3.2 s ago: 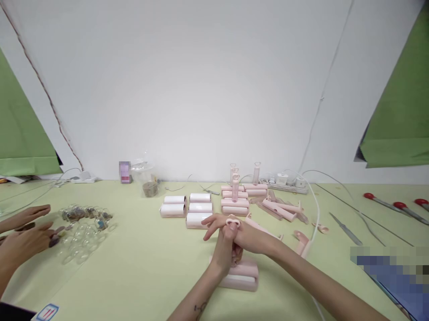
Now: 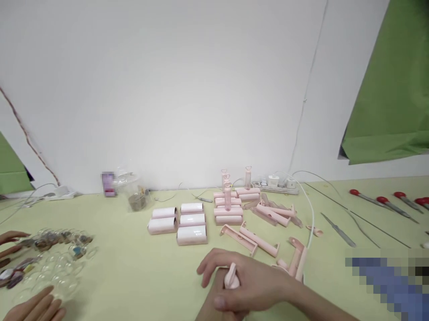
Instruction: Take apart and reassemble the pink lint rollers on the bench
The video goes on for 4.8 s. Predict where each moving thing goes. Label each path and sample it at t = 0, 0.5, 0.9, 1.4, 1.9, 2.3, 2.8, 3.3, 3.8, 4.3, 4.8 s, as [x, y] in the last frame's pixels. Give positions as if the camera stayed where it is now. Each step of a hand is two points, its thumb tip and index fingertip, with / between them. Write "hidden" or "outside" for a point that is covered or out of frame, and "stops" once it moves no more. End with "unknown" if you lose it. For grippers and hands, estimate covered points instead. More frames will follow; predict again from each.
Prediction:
pink lint roller: [232, 299] [263, 213] [261, 221] stops
white lint roll: [192, 233] [192, 233] [192, 233] [193, 242] [246, 264] [251, 265] [261, 266] [257, 283] [262, 309] [245, 272] [249, 275]
translucent pink roller cover: [192, 241] [192, 241] [192, 241] [189, 251] [234, 271] [231, 254] [218, 259] [209, 256] stops
right hand: [220, 306]/[205, 290] [268, 189]/[268, 189] [254, 197]/[258, 185] [195, 251]/[197, 233] unknown

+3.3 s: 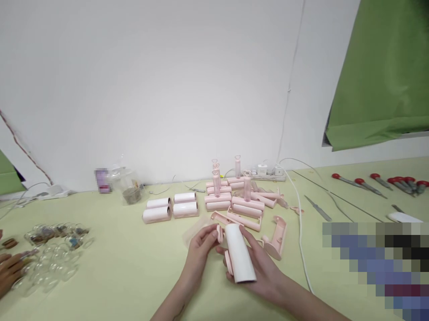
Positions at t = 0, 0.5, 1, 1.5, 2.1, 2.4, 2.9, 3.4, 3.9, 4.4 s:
white lint roll: [240, 254] [243, 273] [230, 246] [233, 248] [233, 251] [233, 237] [221, 232] [237, 248] [231, 253] [223, 258]
pink roller frame: [276, 238] [276, 238] [276, 238] [276, 238] [276, 238] [276, 238] [280, 236] [253, 245] [244, 256] [234, 263]
left hand: [218, 231]/[222, 226] [226, 243]/[231, 235] [211, 238]/[212, 227] [218, 246]/[217, 230] [219, 250]/[219, 234] [218, 228]/[231, 223] [208, 229]/[221, 220] [243, 280]/[224, 221] [235, 245]/[222, 227] [239, 257]/[225, 234]
right hand: [238, 227]/[226, 240] [234, 236]/[224, 271] [237, 231]/[228, 230] [239, 231]/[230, 226] [238, 237]/[229, 233] [238, 236]/[232, 231] [272, 251]/[273, 210] [260, 275]/[246, 208] [238, 286]/[229, 222] [226, 297]/[225, 228]

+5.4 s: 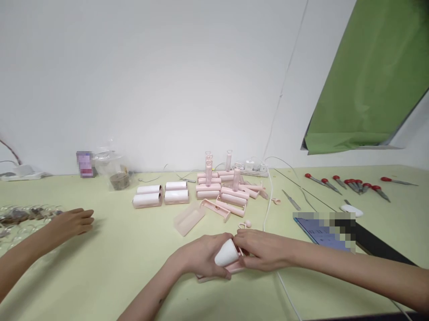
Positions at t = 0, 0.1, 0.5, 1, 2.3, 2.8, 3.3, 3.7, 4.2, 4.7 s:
white lint roll: [226, 254] [224, 255] [222, 246] [217, 213] [205, 242] [204, 245] stops
translucent pink roller cover: [190, 218] [190, 218] [190, 218] [191, 221] [205, 247] [205, 249] [205, 249] [206, 253] stops
pink roller frame: [232, 267] [231, 268] [229, 253] [213, 198] [204, 232] [203, 234] stops
translucent pink roller handle: hidden hidden hidden hidden hidden [254, 188] [254, 189] [270, 180] [249, 179] [209, 216]
pink roller frame: [216, 210] [216, 210] [216, 210] hidden [207, 214] [211, 214] stops
left hand: [231, 281]/[234, 251] [228, 280]/[236, 250] [229, 262]/[238, 235] [189, 229]/[177, 209] [195, 250]/[194, 230] [195, 249]/[195, 230] [195, 250]/[195, 229] [195, 252]/[196, 230] [196, 253]/[197, 231] [197, 256]/[197, 231]
right hand: [241, 261]/[242, 262] [241, 261]/[243, 261] [234, 243]/[235, 242] [215, 200]/[213, 194] [206, 208]/[207, 209] [267, 182]/[261, 182] [260, 187]/[262, 184] [274, 185]/[275, 185] [247, 190]/[244, 186] [208, 229]/[209, 224]

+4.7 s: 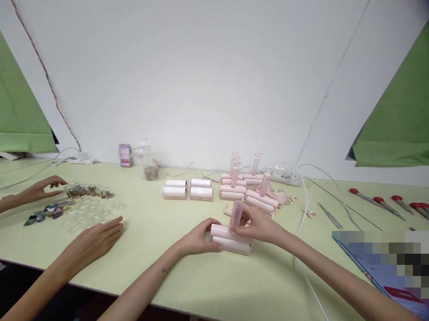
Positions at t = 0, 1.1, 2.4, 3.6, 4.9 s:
white lint roll: [231, 243] [232, 244] [231, 260] [250, 250] [245, 242]
translucent pink roller cover: [232, 250] [233, 250] [232, 266] [248, 256] [244, 250]
pink roller frame: [230, 234] [230, 235] [230, 249] [254, 239] [248, 232]
translucent pink roller handle: [236, 216] [232, 215] [238, 223] [248, 220] [247, 217]
pink handle cap with heart loop: [272, 232] [272, 232] [272, 232] [264, 194] [248, 201]
left hand: [222, 251]/[222, 228] [226, 257]/[217, 235] [238, 263]/[224, 253] [261, 215]/[248, 224] [251, 202]/[246, 216]
right hand: [235, 228]/[236, 223] [233, 226]/[241, 219] [229, 226]/[244, 236] [260, 203]/[255, 203] [236, 213]/[222, 205]

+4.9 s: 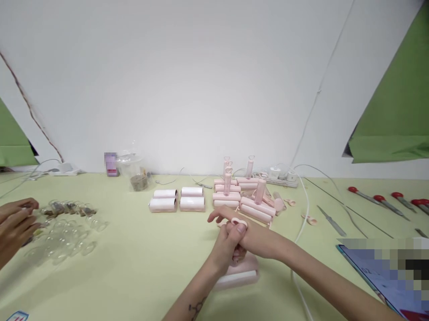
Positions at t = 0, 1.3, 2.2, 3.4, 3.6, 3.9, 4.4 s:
white lint roll: [237, 278] hidden [239, 289] [284, 190] stops
translucent pink roller cover: [237, 284] hidden [239, 295] [283, 194] stops
pink roller frame: [240, 266] hidden [242, 277] [285, 184] stops
translucent pink roller handle: [238, 245] hidden [240, 253] [290, 172] stops
pink handle cap with heart loop: [239, 224] [240, 231] [240, 234] [293, 160] stops
white lint roll: [192, 202] [192, 202] [192, 202] [192, 202] [192, 202] [193, 206] [204, 223]
translucent pink roller cover: [192, 209] [192, 209] [192, 209] [192, 209] [192, 209] [197, 211] [203, 211]
right hand: [227, 232]/[211, 223] [226, 241]/[210, 244] [232, 242]/[222, 236] [281, 160]/[283, 157] unknown

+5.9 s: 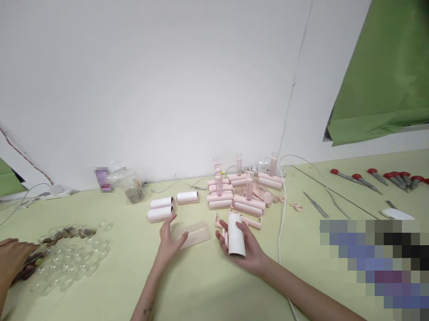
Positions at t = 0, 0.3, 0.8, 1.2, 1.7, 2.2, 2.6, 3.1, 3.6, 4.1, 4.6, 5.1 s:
white lint roll: [236, 235] [235, 242] [229, 259] [224, 250] [218, 240] [227, 242] [205, 259] [203, 238] [218, 249] [222, 261] [224, 268] [224, 268]
pink roller frame: [221, 224] [221, 224] [221, 224] [221, 224] [221, 224] [221, 224] [221, 224] [237, 231] [234, 245] [226, 278] [224, 290] [222, 290]
left hand: [189, 230]/[182, 218] [227, 236]/[227, 233] [213, 229]/[222, 228] [210, 234]/[214, 222] [214, 247]/[213, 233] [222, 261]/[201, 220] [210, 231]/[214, 232] [201, 216]/[202, 218] [219, 225]/[218, 218] [246, 271]/[234, 235] [247, 285]/[243, 257] [246, 288]/[241, 261]
right hand: [234, 223]/[221, 222] [231, 231]/[222, 230] [220, 249]/[219, 265] [223, 232]/[218, 246] [231, 226]/[221, 222] [224, 264]/[228, 212] [221, 226]/[217, 214] [234, 210]/[228, 213] [230, 224]/[228, 230] [242, 258]/[239, 247] [242, 268]/[244, 264] [243, 265]/[246, 270]

